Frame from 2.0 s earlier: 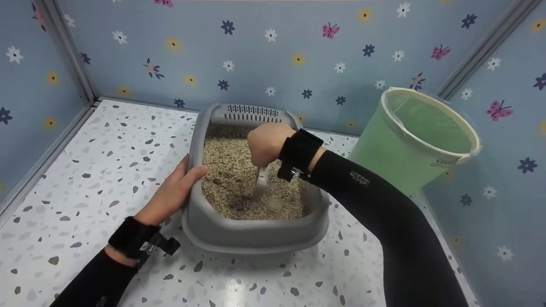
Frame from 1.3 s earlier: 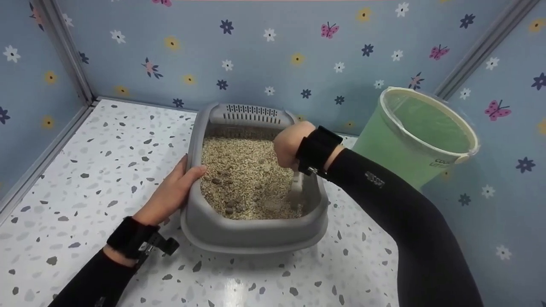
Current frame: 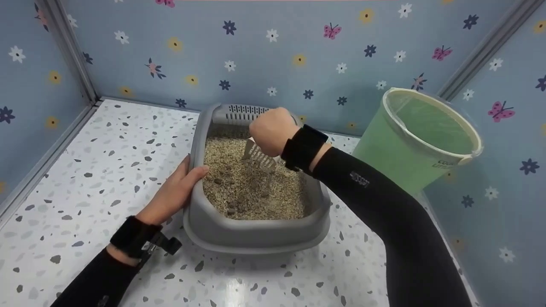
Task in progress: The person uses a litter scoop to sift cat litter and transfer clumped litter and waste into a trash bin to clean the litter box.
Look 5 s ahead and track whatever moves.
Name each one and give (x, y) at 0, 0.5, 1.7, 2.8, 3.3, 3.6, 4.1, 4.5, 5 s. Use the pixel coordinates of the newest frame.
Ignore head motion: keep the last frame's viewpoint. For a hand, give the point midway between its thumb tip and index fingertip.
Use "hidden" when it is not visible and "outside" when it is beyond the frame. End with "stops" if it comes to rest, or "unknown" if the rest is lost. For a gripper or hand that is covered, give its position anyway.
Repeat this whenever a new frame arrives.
beige slotted litter scoop: (260, 156) (261, 164) (273, 186) (245, 177) (234, 176) (234, 174) (228, 166) (228, 170) (228, 160)
right hand: (261, 132) (264, 138) (284, 169) (260, 172) (246, 172) (245, 169) (246, 167) stops

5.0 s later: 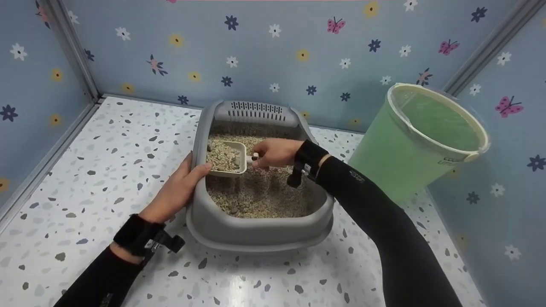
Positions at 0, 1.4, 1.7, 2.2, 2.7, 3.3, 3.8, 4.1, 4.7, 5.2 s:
beige slotted litter scoop: (231, 158) (262, 129) (279, 140) (294, 153) (306, 158) (296, 164) (301, 165) (304, 166) (290, 171) (301, 168)
scoopful of gray litter clumps: (223, 157) (254, 126) (273, 138) (287, 152) (298, 157) (290, 165) (297, 167) (301, 168) (289, 175) (297, 171)
right hand: (251, 163) (285, 142) (299, 146) (312, 161) (323, 161) (316, 164) unknown

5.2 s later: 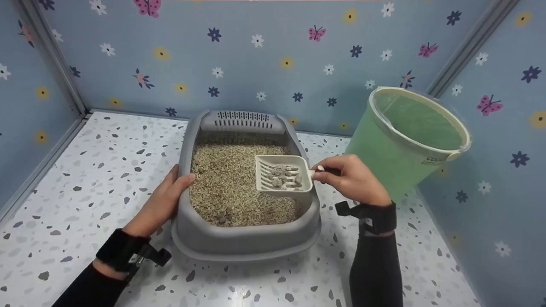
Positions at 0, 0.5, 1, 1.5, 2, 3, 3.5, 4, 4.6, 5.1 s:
beige slotted litter scoop: (286, 175) (271, 180) (275, 179) (279, 177) (277, 177) (289, 164) (334, 124) (402, 90) (418, 106) (416, 108)
scoopful of gray litter clumps: (282, 177) (268, 182) (271, 182) (274, 180) (273, 180) (285, 167) (332, 125) (400, 92) (413, 109) (411, 115)
right hand: (300, 175) (295, 177) (297, 177) (297, 177) (296, 176) (307, 167) (358, 136) (414, 110) (425, 122) (430, 129)

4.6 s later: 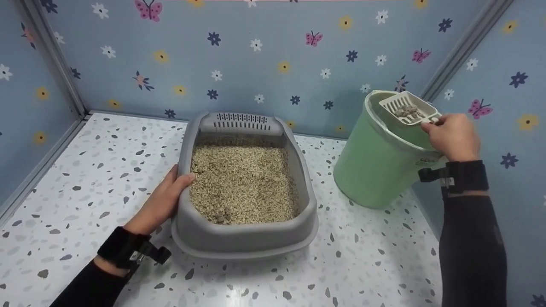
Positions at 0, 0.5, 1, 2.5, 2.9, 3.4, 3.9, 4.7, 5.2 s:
beige slotted litter scoop: (411, 109) (409, 111) (409, 115) (367, 90) (307, 104) (256, 137) (247, 163) (239, 183) (244, 190)
right hand: (418, 125) (423, 131) (430, 130) (382, 113) (326, 123) (276, 147) (267, 166) (258, 179) (256, 172)

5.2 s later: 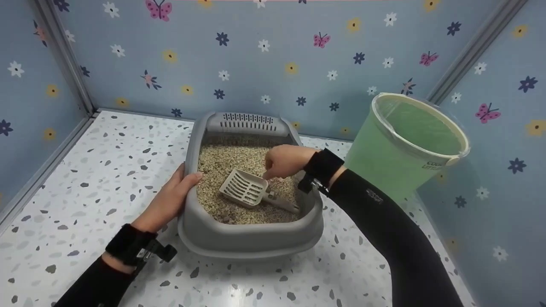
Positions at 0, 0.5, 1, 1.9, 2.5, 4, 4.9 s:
gray plastic litter box: (250, 187) (250, 186) (250, 187) (250, 187) (246, 185) (241, 185) (239, 183)
left hand: (190, 158) (190, 158) (190, 158) (193, 171) (192, 171) (171, 164) (160, 156)
right hand: (262, 173) (291, 147) (308, 165) (299, 168) (302, 175) (307, 182) (309, 179)

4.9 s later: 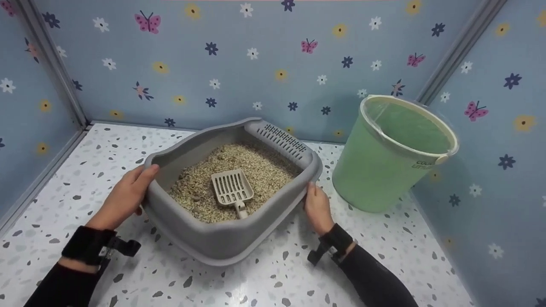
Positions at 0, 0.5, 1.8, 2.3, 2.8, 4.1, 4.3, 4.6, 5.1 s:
gray plastic litter box: (231, 190) (232, 188) (233, 184) (234, 181) (235, 178) (234, 175) stops
right hand: (302, 183) (314, 170) (321, 181) (321, 179) (320, 187) (315, 183) (313, 176) (313, 186) (313, 178)

